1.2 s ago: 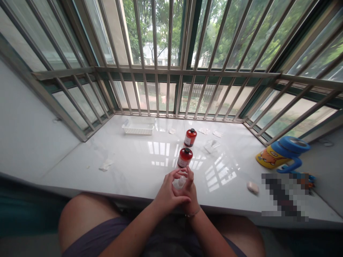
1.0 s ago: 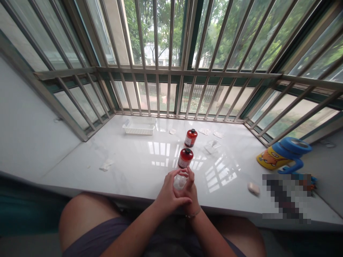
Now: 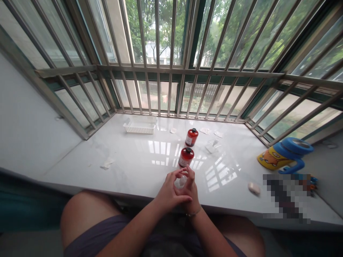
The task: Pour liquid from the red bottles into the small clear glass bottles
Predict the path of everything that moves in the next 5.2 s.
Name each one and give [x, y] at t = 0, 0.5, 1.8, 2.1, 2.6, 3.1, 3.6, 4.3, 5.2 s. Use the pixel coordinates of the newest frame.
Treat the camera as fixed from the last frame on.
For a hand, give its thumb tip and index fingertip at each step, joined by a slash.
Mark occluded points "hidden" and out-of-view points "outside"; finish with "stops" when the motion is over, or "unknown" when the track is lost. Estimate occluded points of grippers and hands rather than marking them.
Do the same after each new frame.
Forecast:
small clear glass bottle: [180, 182] [180, 183] [183, 179] [212, 170] [223, 158] [226, 155] [226, 156] [210, 161] [210, 161]
small clear glass bottle: [212, 147] [212, 147] [212, 147] [212, 147] [212, 147] [212, 147] [212, 147] [212, 147] [193, 127]
left hand: [191, 202]/[183, 171] [190, 201]/[183, 171] [187, 194]/[178, 170] [182, 176]/[178, 162] [193, 154]/[191, 146] [200, 135]/[200, 135] [181, 141]/[179, 145] [144, 138]/[145, 143] [148, 135]/[149, 138]
right hand: [173, 181]/[188, 167] [174, 181]/[188, 167] [180, 179]/[193, 164] [206, 165]/[224, 156] [216, 153]/[232, 149] [217, 153]/[231, 149] [217, 153]/[231, 149] [220, 140]/[225, 132] [187, 133]/[191, 120]

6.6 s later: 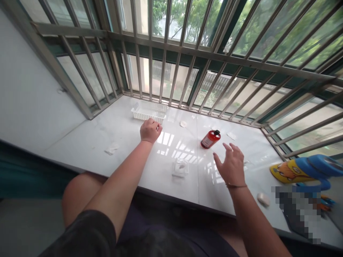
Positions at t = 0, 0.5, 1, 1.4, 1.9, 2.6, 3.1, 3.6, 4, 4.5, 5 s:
small clear glass bottle: [235, 164] [232, 158] [230, 156] stops
small clear glass bottle: [180, 168] [180, 168] [178, 169] [186, 175] [204, 177] [209, 177] [210, 176] [197, 174] stops
white pump top: [182, 166] [182, 166] [180, 166] [188, 172] [207, 175] [212, 174] [212, 173] [200, 171] stops
left hand: [159, 125]/[158, 128] [159, 127]/[159, 131] [144, 167]/[148, 170] [147, 150]/[149, 153] [196, 150]/[193, 153] [128, 126]/[128, 130] [205, 166]/[202, 169] [156, 150]/[154, 139] [160, 152]/[157, 143] [158, 149]/[157, 147] [159, 148]/[156, 146]
right hand: [216, 156]/[224, 144] [223, 159]/[232, 152] [175, 176]/[179, 161] [184, 178]/[188, 169] [200, 179]/[208, 172] [205, 176]/[214, 173] [204, 176]/[212, 173] [195, 176]/[203, 169] stops

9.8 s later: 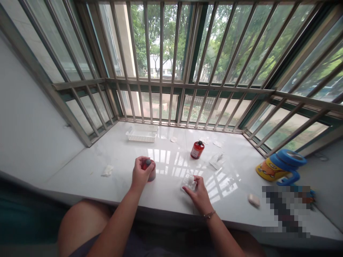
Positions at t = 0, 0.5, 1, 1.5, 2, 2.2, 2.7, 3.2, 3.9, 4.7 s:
small black bottle cap: [147, 163] [148, 162] [148, 161] [132, 161] [126, 177] [123, 179] stops
white pump top: [191, 181] [191, 181] [191, 180] [191, 180] [192, 180] [191, 180] [191, 180] [191, 175] [185, 174] [118, 165]
left hand: [153, 163]/[146, 159] [153, 163]/[150, 159] [153, 162]/[149, 160] [133, 164]/[135, 156] [130, 178]/[131, 171] [147, 183]/[149, 180] [194, 189]/[191, 177] [192, 178]/[191, 174] [185, 178]/[185, 171] [119, 170]/[120, 161]

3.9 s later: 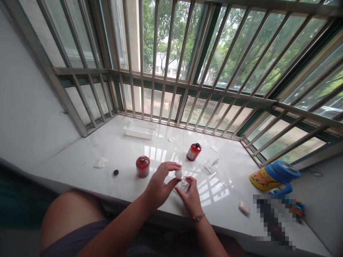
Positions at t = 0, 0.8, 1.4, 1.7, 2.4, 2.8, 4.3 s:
red bottle with white label: [143, 166] [143, 166] [143, 166] [147, 165] [186, 198] [205, 203] [187, 194]
small clear glass bottle: [183, 186] [181, 185] [182, 185] [181, 185] [182, 183] [183, 182] [169, 194]
white pump top: [178, 173] [111, 158] [108, 162] stops
left hand: [178, 178]/[179, 170] [112, 164]/[115, 154] [141, 168]/[135, 153] [155, 171]/[148, 159] [190, 217]/[188, 181] [190, 201]/[184, 172] [172, 210]/[171, 185]
right hand: [177, 187]/[187, 178] [177, 187]/[186, 179] [177, 187]/[186, 179] [176, 188]/[185, 178] [177, 207]/[189, 187] [194, 204]/[209, 193] [190, 198]/[189, 183]

